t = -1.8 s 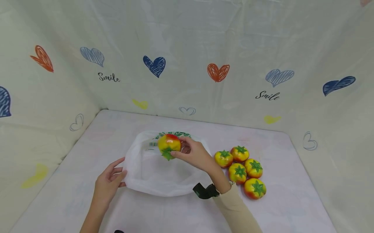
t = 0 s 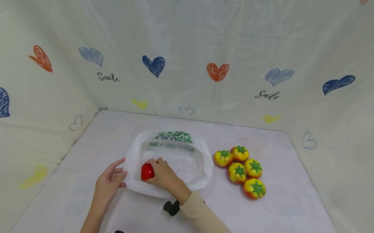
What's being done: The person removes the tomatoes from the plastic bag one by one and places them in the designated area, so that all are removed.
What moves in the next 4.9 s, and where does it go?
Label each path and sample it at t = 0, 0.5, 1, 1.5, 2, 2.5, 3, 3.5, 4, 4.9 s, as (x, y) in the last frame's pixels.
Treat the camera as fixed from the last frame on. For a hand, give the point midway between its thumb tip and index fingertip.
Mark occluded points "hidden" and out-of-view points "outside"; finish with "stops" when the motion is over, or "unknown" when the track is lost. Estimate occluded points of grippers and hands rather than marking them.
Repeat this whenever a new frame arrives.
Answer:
red and yellow tomato: (148, 172) (151, 171) (164, 163) (187, 164) (205, 170) (223, 174) (224, 185) (226, 189) (228, 189) (226, 184)
right hand: (143, 176) (146, 174) (161, 163) (189, 161) (208, 166) (222, 172) (224, 181) (230, 187) (234, 190) (233, 187)

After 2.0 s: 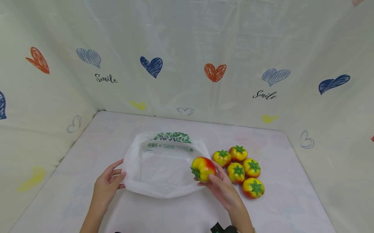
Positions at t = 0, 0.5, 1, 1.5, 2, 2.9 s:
red and yellow tomato: (203, 170) (222, 174) (223, 185) (225, 189) (227, 189) (225, 184)
right hand: (207, 166) (221, 172) (223, 181) (229, 187) (233, 190) (232, 186)

